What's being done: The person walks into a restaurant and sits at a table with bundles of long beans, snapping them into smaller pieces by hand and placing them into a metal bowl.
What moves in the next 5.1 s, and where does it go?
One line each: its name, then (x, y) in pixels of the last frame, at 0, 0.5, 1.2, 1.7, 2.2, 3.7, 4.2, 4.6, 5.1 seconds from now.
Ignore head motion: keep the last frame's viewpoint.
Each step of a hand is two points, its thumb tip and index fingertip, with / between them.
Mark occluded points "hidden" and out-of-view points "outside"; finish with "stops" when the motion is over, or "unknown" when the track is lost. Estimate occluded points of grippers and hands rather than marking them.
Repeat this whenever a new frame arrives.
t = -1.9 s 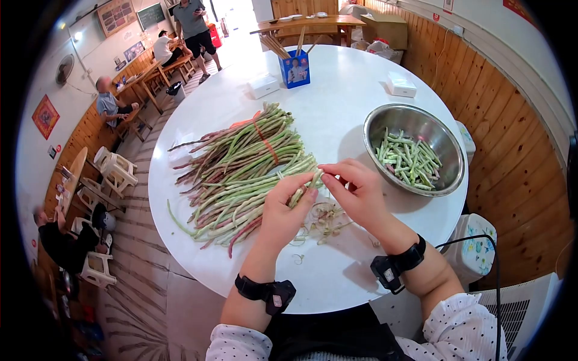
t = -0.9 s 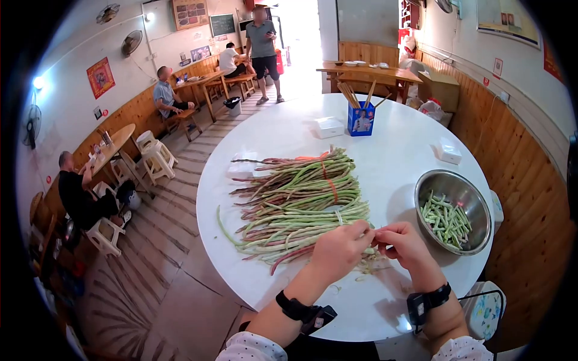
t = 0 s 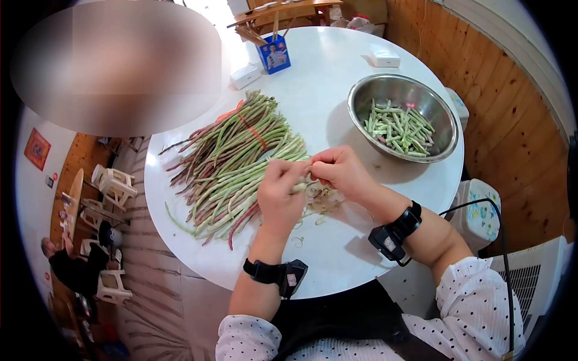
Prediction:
green long bean: (301, 185) (283, 177) (396, 109) hidden hidden hidden hidden hidden hidden
green long bean: hidden hidden hidden hidden (283, 184) (266, 250) (295, 267) (259, 238) (299, 221)
left hand: (300, 179)/(306, 161) (294, 166)/(295, 158) (381, 69)/(374, 69) (228, 170)/(226, 164) (263, 184)/(260, 181) (285, 226)/(281, 219) (275, 230)/(279, 233) (216, 222)/(223, 218) (248, 184)/(258, 179)
right hand: (312, 167)/(306, 171) (310, 161)/(306, 170) (317, 185)/(314, 183) (317, 179)/(310, 179) (309, 170)/(313, 171) (292, 221)/(287, 215) (286, 230)/(284, 226) (294, 205)/(289, 204) (287, 211)/(283, 211)

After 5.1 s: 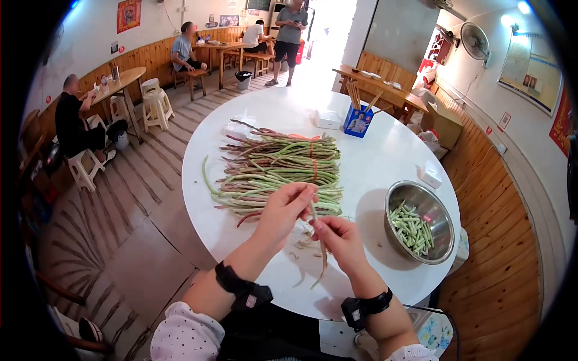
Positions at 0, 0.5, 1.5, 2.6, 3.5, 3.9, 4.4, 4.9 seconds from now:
green long bean: (319, 236) (321, 216) (351, 217) (323, 209) (317, 211) (316, 213) (313, 212) (328, 221)
left hand: (309, 189)/(315, 191) (316, 188)/(321, 192) (343, 223)/(339, 223) (323, 190)/(326, 195) (319, 193)/(330, 193) (318, 192)/(325, 194) (319, 191)/(321, 196) (324, 195)/(337, 203)
right hand: (316, 225)/(310, 225) (319, 227)/(316, 221) (364, 198)/(359, 201) (320, 220)/(322, 217) (350, 204)/(346, 201) (352, 203)/(346, 203) (347, 205)/(342, 205) (323, 221)/(328, 208)

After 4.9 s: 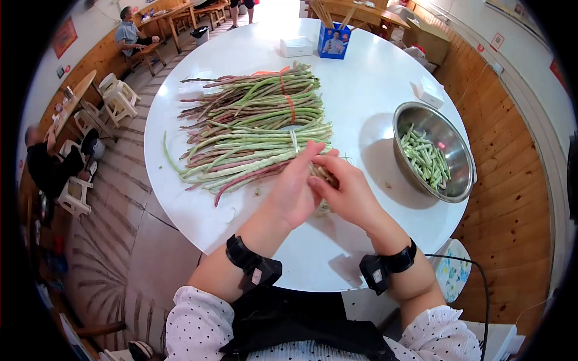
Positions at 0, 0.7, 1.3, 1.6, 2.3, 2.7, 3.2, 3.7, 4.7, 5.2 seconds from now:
green long bean: (322, 174) (403, 146) hidden hidden hidden hidden hidden hidden hidden hidden
green long bean: hidden hidden (263, 136) (296, 133) (302, 147) (307, 151) (281, 132) (330, 163) (331, 161) (341, 163)
left hand: (308, 142)/(328, 147) (274, 141)/(276, 135) (255, 137)/(257, 133) (285, 137)/(286, 132) (290, 148)/(294, 144) (288, 153)/(296, 148) (272, 141)/(277, 135) (320, 166)/(321, 158) (325, 166)/(336, 144) (332, 182)/(331, 180)
right hand: (314, 177)/(318, 156) (395, 132)/(396, 123) (351, 152)/(347, 145) (347, 152)/(349, 137) (334, 158)/(346, 166) (340, 156)/(343, 170) (375, 159)/(379, 181) (340, 153)/(335, 151) (329, 168)/(325, 168) (360, 145)/(350, 148)

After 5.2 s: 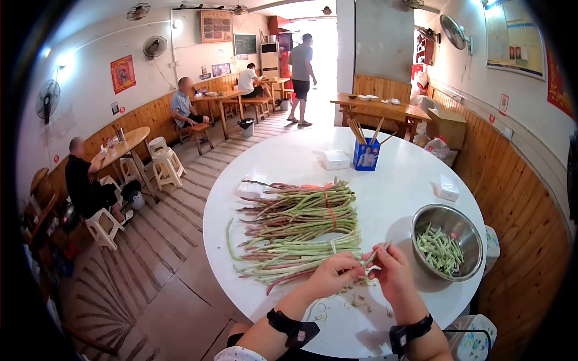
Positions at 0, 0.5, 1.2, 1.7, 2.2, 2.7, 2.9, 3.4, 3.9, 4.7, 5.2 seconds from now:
green long bean: (368, 261) (367, 257) (336, 254) (348, 260) (351, 268) (353, 268) (353, 267) (353, 265) (351, 270) (335, 253) (341, 251)
left hand: (361, 274)/(361, 273) (353, 261)/(356, 263) (326, 238)/(335, 242) (337, 244)/(346, 247) (347, 252)/(350, 251) (348, 251)/(350, 251) (346, 249)/(349, 251) (347, 250)/(350, 252) (349, 255)/(352, 261) (326, 239)/(335, 239) (334, 243)/(338, 242)
right hand: (382, 248)/(375, 250) (381, 251)/(374, 252) (364, 257)/(360, 262) (357, 267)/(349, 273) (359, 264)/(353, 265) (359, 265)/(353, 266) (361, 264)/(354, 264) (360, 264)/(353, 267) (355, 275)/(355, 269) (361, 262)/(358, 264) (360, 266)/(355, 265)

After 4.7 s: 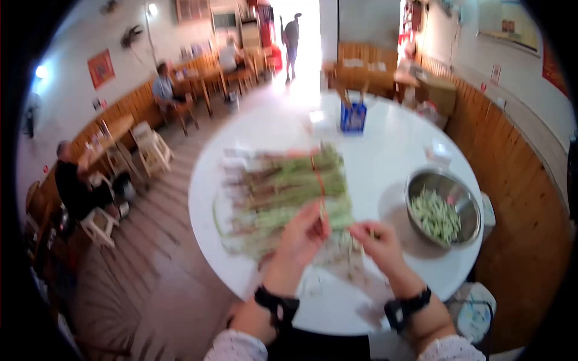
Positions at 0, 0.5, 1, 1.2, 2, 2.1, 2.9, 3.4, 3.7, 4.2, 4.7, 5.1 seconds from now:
green long bean: (324, 221) (330, 218) (350, 239) (349, 236) (346, 233) (345, 234) (342, 227) hidden hidden hidden hidden hidden
green long bean: hidden hidden hidden hidden hidden hidden hidden hidden hidden hidden (297, 205) (322, 203)
left hand: (313, 206)/(323, 205) (322, 210)/(326, 208) (345, 229)/(343, 222) (345, 227)/(343, 220) (342, 225)/(343, 222) (341, 223)/(345, 218) (335, 222)/(341, 213) (305, 215)/(305, 206) (311, 219)/(310, 216) (309, 217)/(311, 213) (287, 207)/(289, 204) (311, 208)/(315, 203)
right hand: (353, 230)/(349, 232) (353, 234)/(347, 233) (352, 242)/(348, 235) (354, 242)/(347, 237) (352, 240)/(350, 235) (351, 239)/(349, 235) (361, 232)/(352, 230) (441, 188)/(426, 183) (457, 192)/(442, 189) (455, 188)/(437, 177) (402, 200)/(397, 200) (373, 218)/(376, 199)

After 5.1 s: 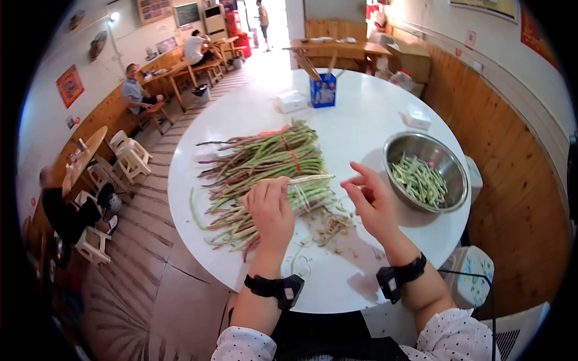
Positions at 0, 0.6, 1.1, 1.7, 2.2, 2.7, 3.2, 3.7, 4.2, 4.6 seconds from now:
green long bean: (294, 180) (273, 208) (271, 220) (269, 222) (258, 220) (328, 201) (324, 200) (327, 199) (323, 199) (330, 199)
left hand: (284, 187)/(287, 181) (327, 205)/(327, 199) (324, 219)/(328, 212) (322, 206)/(324, 202) (314, 202)/(313, 193) (321, 207)/(319, 199) (319, 205)/(318, 200) (324, 205)/(323, 198) (325, 205)/(323, 195) (326, 206)/(327, 192)
right hand: (350, 189)/(351, 169) (336, 201)/(334, 196) (334, 213)/(336, 211) (337, 200)/(331, 203) (331, 218)/(331, 217) (353, 182)/(349, 181) (352, 192)/(341, 180) (335, 203)/(331, 195) (412, 153)/(417, 142) (337, 201)/(335, 197)

